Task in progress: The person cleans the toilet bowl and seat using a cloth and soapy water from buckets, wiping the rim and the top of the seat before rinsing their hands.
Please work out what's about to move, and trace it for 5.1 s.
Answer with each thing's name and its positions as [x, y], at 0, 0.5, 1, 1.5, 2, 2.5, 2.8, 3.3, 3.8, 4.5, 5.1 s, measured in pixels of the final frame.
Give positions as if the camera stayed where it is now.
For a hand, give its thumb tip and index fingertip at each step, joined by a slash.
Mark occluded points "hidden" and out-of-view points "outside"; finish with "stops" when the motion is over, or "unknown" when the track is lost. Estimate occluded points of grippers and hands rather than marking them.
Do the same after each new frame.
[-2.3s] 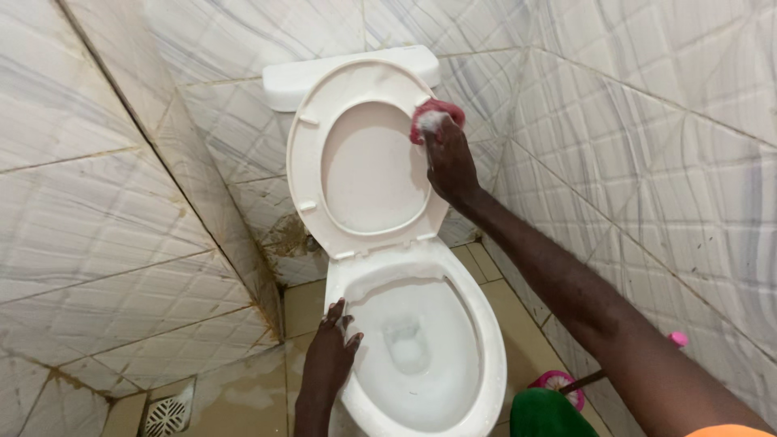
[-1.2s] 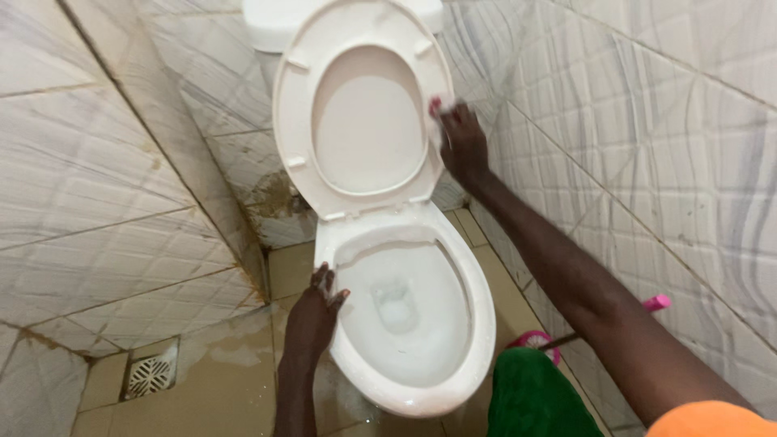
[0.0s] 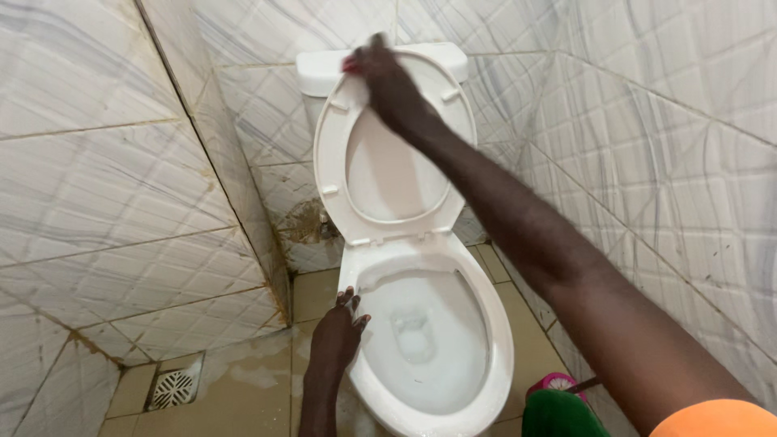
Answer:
pink soapy cloth: [354, 63] [434, 78] [464, 151] [439, 212] [433, 226] [379, 236] [424, 233] [391, 237] [389, 241] [412, 238] [386, 243]
right hand: [364, 76]/[350, 68] [441, 85]/[432, 86] [466, 163]/[464, 152] [444, 228]/[430, 220] [451, 240]/[432, 228] [397, 247]/[379, 241] [408, 251]/[403, 242] [403, 250]/[394, 244] [416, 267]/[389, 245] [437, 270]/[411, 245] [395, 259]/[388, 243]

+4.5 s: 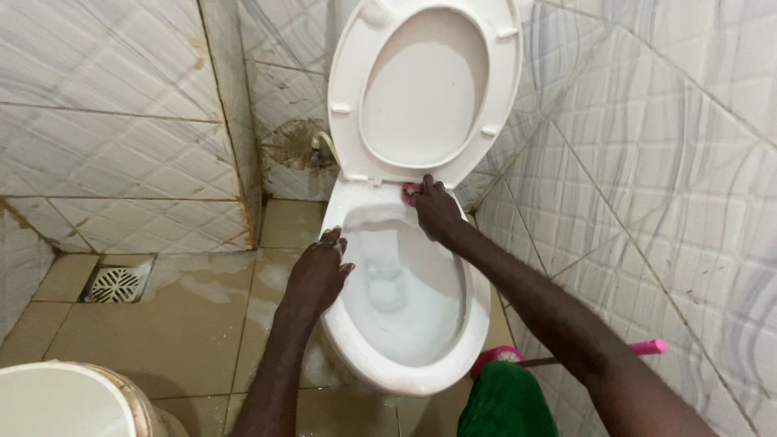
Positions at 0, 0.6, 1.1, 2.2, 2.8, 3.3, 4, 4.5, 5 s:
pink soapy cloth: [412, 193] [385, 191] [377, 192] [334, 192] [335, 275] [304, 205] [372, 207] [407, 215] [387, 209]
left hand: [351, 266]/[342, 243] [350, 263]/[343, 244] [350, 259]/[341, 246] [318, 238]/[308, 238] [295, 229]/[288, 234] [312, 237]/[298, 240] [345, 245]/[335, 228] [340, 248]/[328, 232] [343, 249]/[332, 238]
right hand: [429, 231]/[409, 199] [390, 210]/[386, 191] [382, 212]/[378, 196] [347, 214]/[341, 204] [332, 267]/[308, 268] [331, 214]/[298, 206] [372, 223]/[366, 199] [399, 210]/[406, 202] [377, 216]/[381, 201]

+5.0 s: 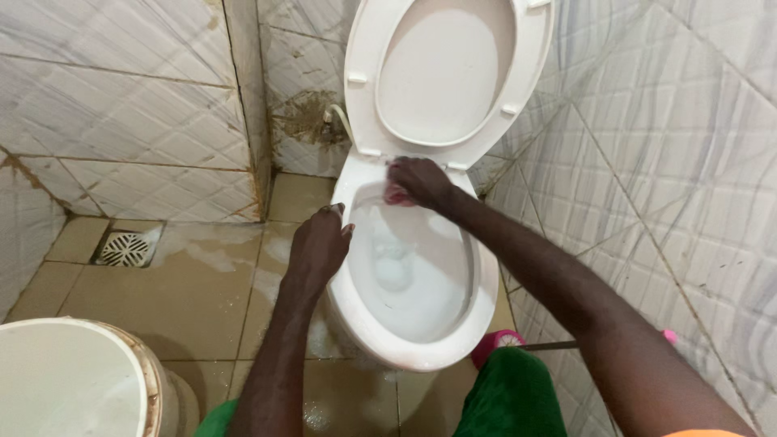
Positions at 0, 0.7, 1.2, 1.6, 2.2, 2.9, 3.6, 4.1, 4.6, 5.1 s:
pink soapy cloth: [396, 192] [421, 187] [435, 193] [446, 204] [456, 215] [460, 303] [422, 347] [347, 230] [346, 242] [355, 187]
left hand: [351, 227]/[340, 216] [354, 231]/[343, 222] [351, 233]/[341, 219] [351, 234]/[341, 220] [352, 235]/[341, 218] [354, 235]/[344, 218] [346, 217]/[339, 218] [336, 217]/[339, 214] [342, 211]/[337, 209] [342, 210]/[337, 210]
right hand: [386, 197]/[391, 183] [438, 206]/[419, 197] [473, 206]/[448, 207] [479, 222]/[458, 225] [487, 223]/[464, 228] [495, 302]/[461, 310] [413, 338]/[400, 327] [354, 218]/[348, 222] [360, 236]/[346, 233] [361, 216]/[353, 195]

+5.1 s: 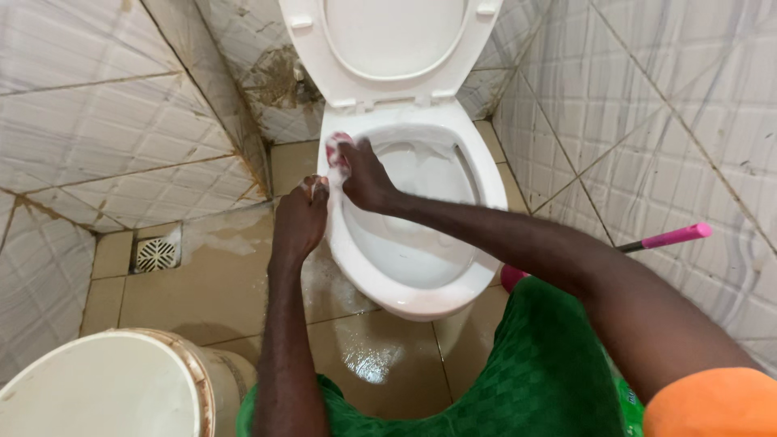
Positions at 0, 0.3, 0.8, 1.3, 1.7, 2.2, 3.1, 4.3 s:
pink soapy cloth: [339, 151] [354, 120] [339, 123] [419, 113] [473, 148] [455, 113] [473, 152] hidden
left hand: [323, 180]/[322, 180] [325, 184]/[324, 185] [326, 182]/[324, 180] [335, 190]/[321, 180] [335, 193]/[313, 172] [341, 194]/[305, 168] [328, 184]/[303, 162] [364, 338]/[364, 325]
right hand: [353, 179]/[340, 159] [362, 144]/[348, 133] [360, 140]/[337, 139] [443, 133]/[426, 118] [476, 161]/[481, 137] [467, 132]/[448, 102] [480, 172]/[462, 155] [322, 208]/[312, 178]

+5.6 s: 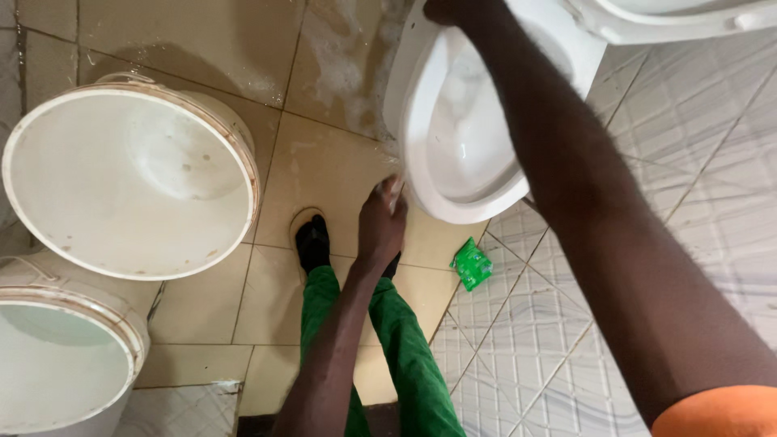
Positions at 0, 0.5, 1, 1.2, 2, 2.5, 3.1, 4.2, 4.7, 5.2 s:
pink soapy cloth: hidden hidden hidden hidden [469, 226] [426, 230] hidden [540, 109] hidden hidden
left hand: [403, 196]/[398, 175] [369, 213]/[366, 198] [388, 209]/[387, 194] [388, 204]/[387, 189] [419, 201]/[391, 171] [427, 194]/[395, 190] [429, 198]/[392, 194] [436, 202]/[389, 192] [434, 201]/[381, 188] [436, 196]/[375, 180]

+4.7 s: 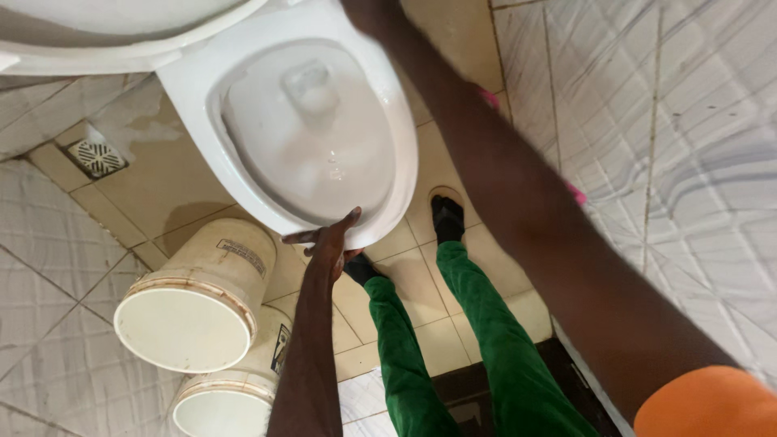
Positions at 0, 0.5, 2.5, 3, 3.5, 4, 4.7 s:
pink soapy cloth: hidden hidden [282, 194] [267, 188] [299, 130] [274, 92] [236, 35]
left hand: [359, 212]/[327, 224] [354, 208]/[315, 224] [272, 198]/[280, 176] [265, 201]/[263, 168] [302, 147]/[306, 124] [237, 51]/[244, 23] [232, 35]/[234, 14]

